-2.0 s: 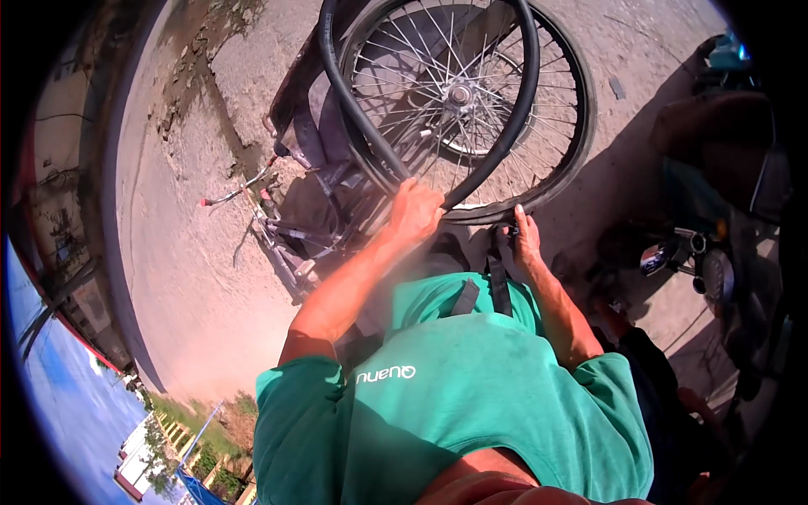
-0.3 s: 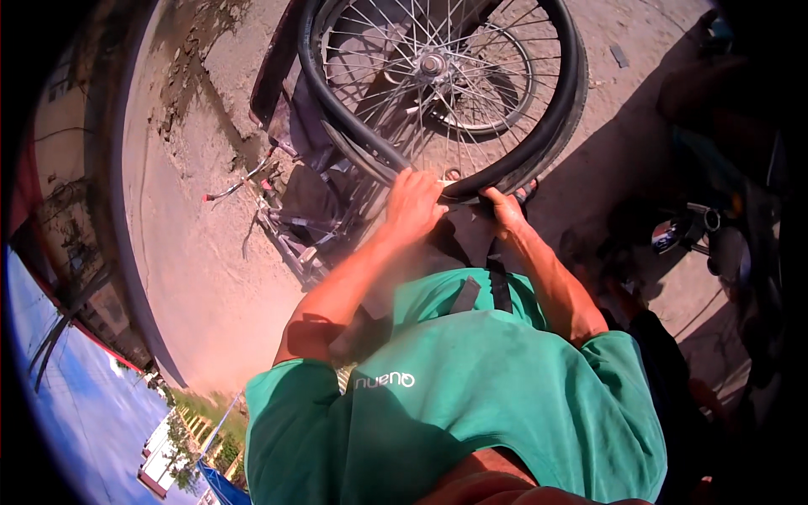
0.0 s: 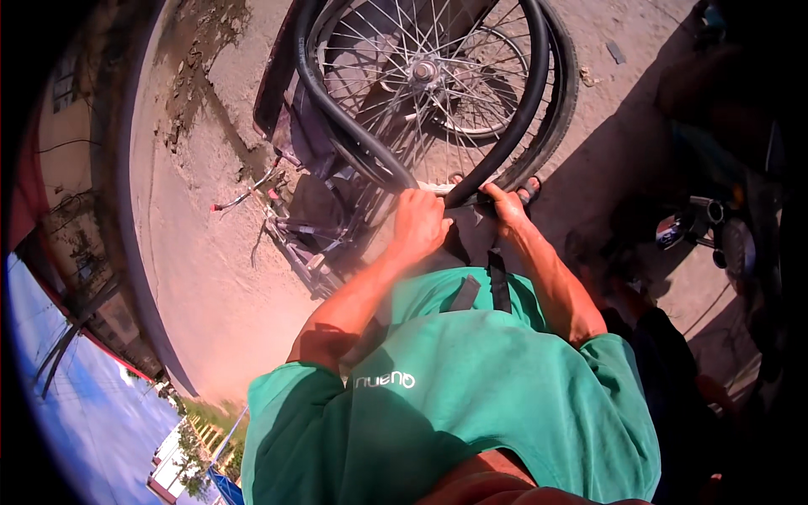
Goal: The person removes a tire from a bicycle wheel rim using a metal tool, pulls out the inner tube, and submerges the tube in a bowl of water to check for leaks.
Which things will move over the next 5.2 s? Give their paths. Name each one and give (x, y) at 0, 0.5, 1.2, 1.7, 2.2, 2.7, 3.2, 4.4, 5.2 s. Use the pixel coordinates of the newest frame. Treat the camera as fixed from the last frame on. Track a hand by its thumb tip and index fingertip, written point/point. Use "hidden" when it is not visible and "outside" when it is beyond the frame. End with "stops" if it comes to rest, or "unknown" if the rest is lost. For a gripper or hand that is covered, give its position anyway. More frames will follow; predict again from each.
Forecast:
black inner tube: (535, 86) (514, 87) (524, 79) (535, 89) (531, 83) (534, 83) (509, 30) stops
metal tire tool: hidden hidden hidden hidden hidden (536, 188) (534, 214) (549, 224) (572, 163)
left hand: (446, 223)/(441, 207) (446, 239)/(431, 202) (449, 217)/(440, 202) (466, 213)/(455, 193) (457, 222)/(451, 200) (445, 203)/(443, 183) (511, 181)/(500, 167) (538, 154)/(516, 144) (549, 138)/(527, 131)
right hand: (481, 184)/(476, 191) (468, 185)/(465, 189) (482, 180)/(478, 184) (507, 188)/(507, 192) (500, 180)/(504, 183) (533, 195)/(524, 205) (531, 235)/(529, 229) (536, 249)/(543, 221) (561, 170)/(569, 147)

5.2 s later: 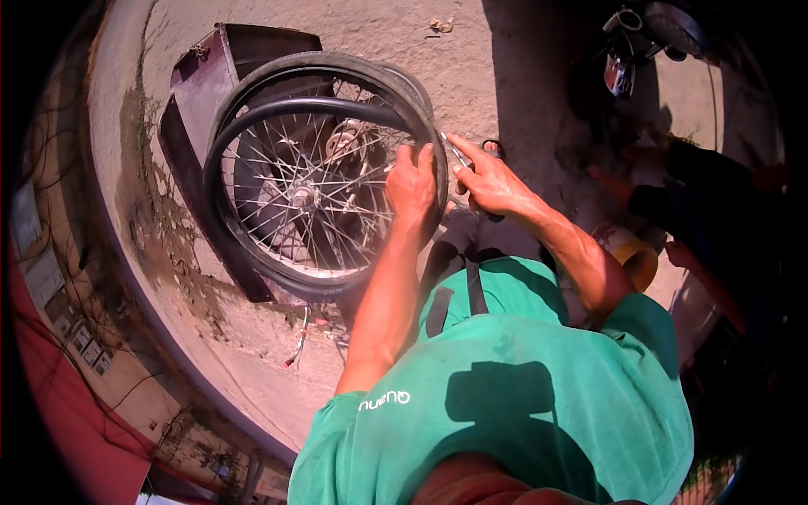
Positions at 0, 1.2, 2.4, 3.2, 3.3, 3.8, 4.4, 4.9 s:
black inner tube: (316, 105) (266, 99) (246, 100) (308, 100) (312, 99) (313, 109) (338, 107) (339, 91)
spoked wheel with black tire: (303, 197) (305, 187) (333, 166) (316, 187) (314, 186) (315, 190) (335, 188) (347, 178)
metal tire tool: (457, 154) (462, 162) (302, 277) (305, 286) stops
left hand: (429, 147)/(414, 154) (426, 152)/(416, 154) (315, 284)/(301, 290) (417, 233)/(400, 224) (441, 223)/(426, 213) (448, 234)/(444, 228) (466, 251)/(462, 244) (476, 248)/(470, 242)
right hand: (457, 166)/(450, 135) (465, 195)/(451, 169) (446, 207)/(420, 196) (456, 199)/(435, 191) (455, 191)/(437, 188) (462, 206)/(445, 203) (479, 233)/(468, 225) (483, 225)/(478, 216)

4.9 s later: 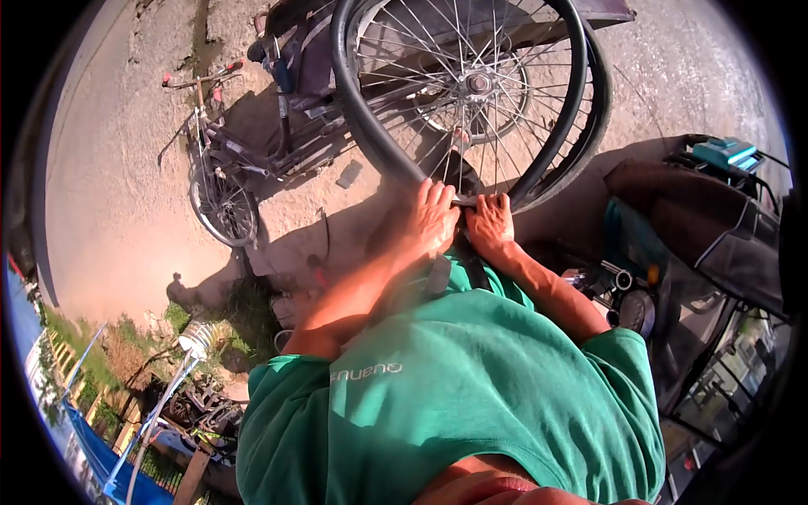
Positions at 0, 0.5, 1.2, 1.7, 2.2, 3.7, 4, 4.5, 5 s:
black inner tube: (576, 88) (575, 116) (575, 109) (578, 115) (577, 114) (573, 27) (528, 2) outside (477, 55)
spoked wheel with black tire: (478, 83) (483, 78) (482, 71) (481, 69) (476, 71) (480, 63) (479, 75) (479, 79) (458, 93)
left hand: (450, 223)/(450, 214) (450, 216)/(450, 207) (449, 220)/(452, 203) (454, 214)/(453, 207) (449, 208)/(454, 204) (463, 201)/(458, 193) (474, 196)/(468, 189) (477, 204)/(474, 196) (455, 271)/(459, 254)
right hand: (470, 220)/(472, 212) (467, 223)/(469, 210) (463, 217)/(468, 202) (466, 218)/(471, 207) (476, 227)/(471, 213) (488, 202)/(486, 187) (508, 211)/(510, 189) (488, 220)/(477, 206) (499, 283)/(476, 249)

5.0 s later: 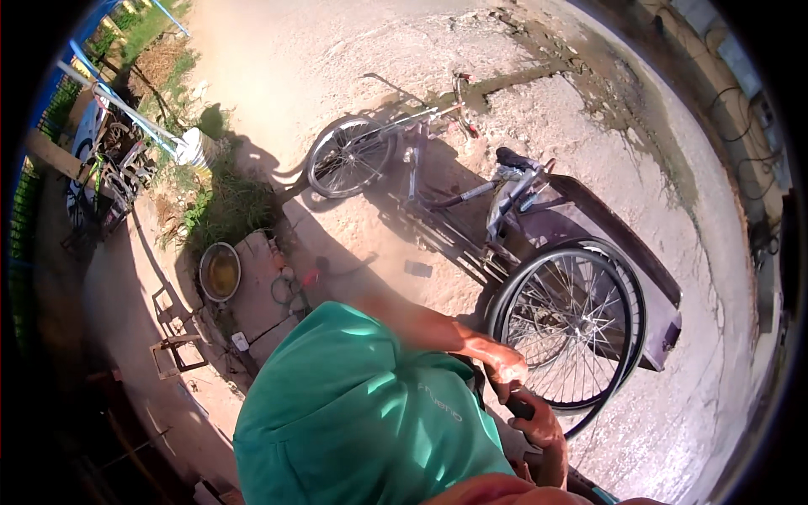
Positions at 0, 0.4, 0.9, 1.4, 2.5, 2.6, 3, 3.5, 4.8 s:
black inner tube: (634, 328) (572, 266) (523, 296) (245, 142) (198, 119) (199, 129) (185, 156) (173, 210) (143, 257)
left hand: (502, 395)/(506, 390) (401, 313)/(394, 313) (338, 402)/(340, 411) (281, 358)/(285, 363) (298, 298)/(302, 298) (298, 289)/(302, 290) (302, 274)/(307, 274) (262, 296)/(270, 295) (294, 281)/(303, 276)
right hand: (511, 425)/(512, 398) (500, 391)/(503, 364) (486, 268)/(486, 247) (281, 130)/(287, 116) (208, 105)/(209, 103) (207, 113)/(207, 112) (189, 140)/(189, 142) (180, 164)/(180, 163) (147, 227)/(150, 228)

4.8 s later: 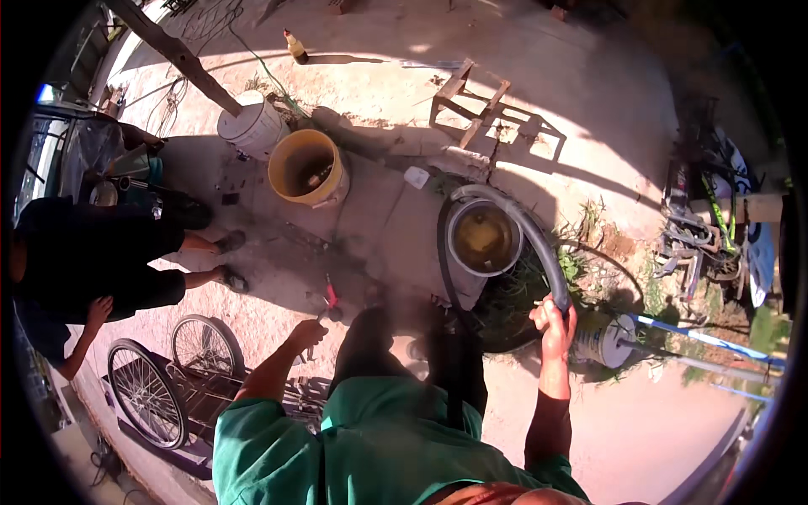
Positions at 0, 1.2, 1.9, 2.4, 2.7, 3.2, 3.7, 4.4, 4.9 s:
black inner tube: (537, 240) (446, 214) (454, 217) (443, 219) (440, 220) (453, 219) (455, 216) (466, 221) (457, 226)
red air inflator with hose: (332, 298) (332, 298) (338, 281) (342, 269) (344, 244) (390, 245) (398, 248) (390, 252) (398, 252)
left hand: (326, 330)/(322, 338) (340, 292)/(336, 294) (337, 282)/(334, 284) (323, 271)/(320, 270) (332, 239)/(330, 238) (422, 221)/(416, 220) (438, 238)/(437, 238) (436, 233)/(432, 235) (434, 238)/(430, 240)
right hand: (550, 301)/(547, 298) (430, 241)/(430, 237) (438, 243)/(438, 239) (432, 242)/(432, 237) (429, 240)/(429, 236) (439, 235)/(439, 230) (439, 232)/(439, 228) (456, 225)/(451, 220) (449, 233)/(442, 228)

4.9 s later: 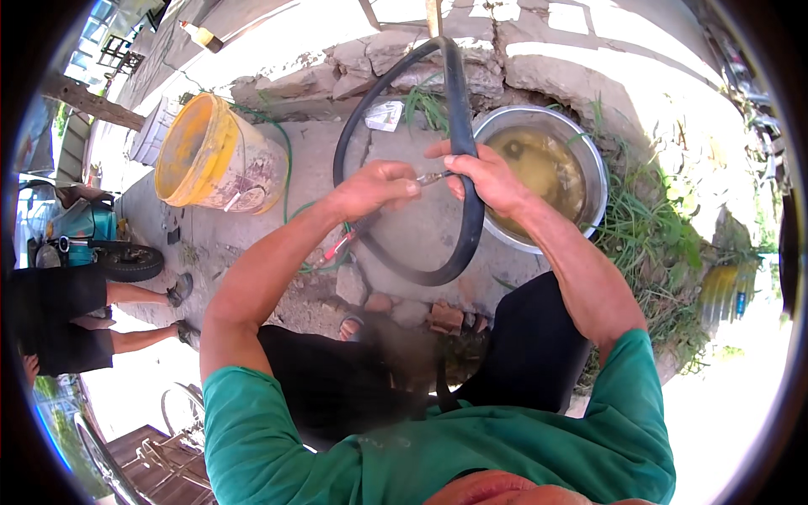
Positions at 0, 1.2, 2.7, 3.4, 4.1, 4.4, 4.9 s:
black inner tube: (462, 139) (458, 150) (467, 162) (477, 148) (481, 141) (494, 143) (508, 133)
red air inflator with hose: (341, 244) (318, 260) (335, 258) (333, 248) (334, 242) (319, 225) (327, 214)
left hand: (416, 187)/(414, 198) (429, 168)/(416, 192) (442, 158)/(431, 190) (358, 210)/(351, 198) (343, 245)/(335, 241) (314, 242)/(310, 230) (313, 222)/(307, 222)
right hand: (447, 161)/(430, 158) (437, 190)/(450, 208) (436, 209)/(443, 203) (442, 188)/(448, 172) (446, 198)/(449, 178) (458, 182)/(457, 171) (470, 162)/(469, 155)

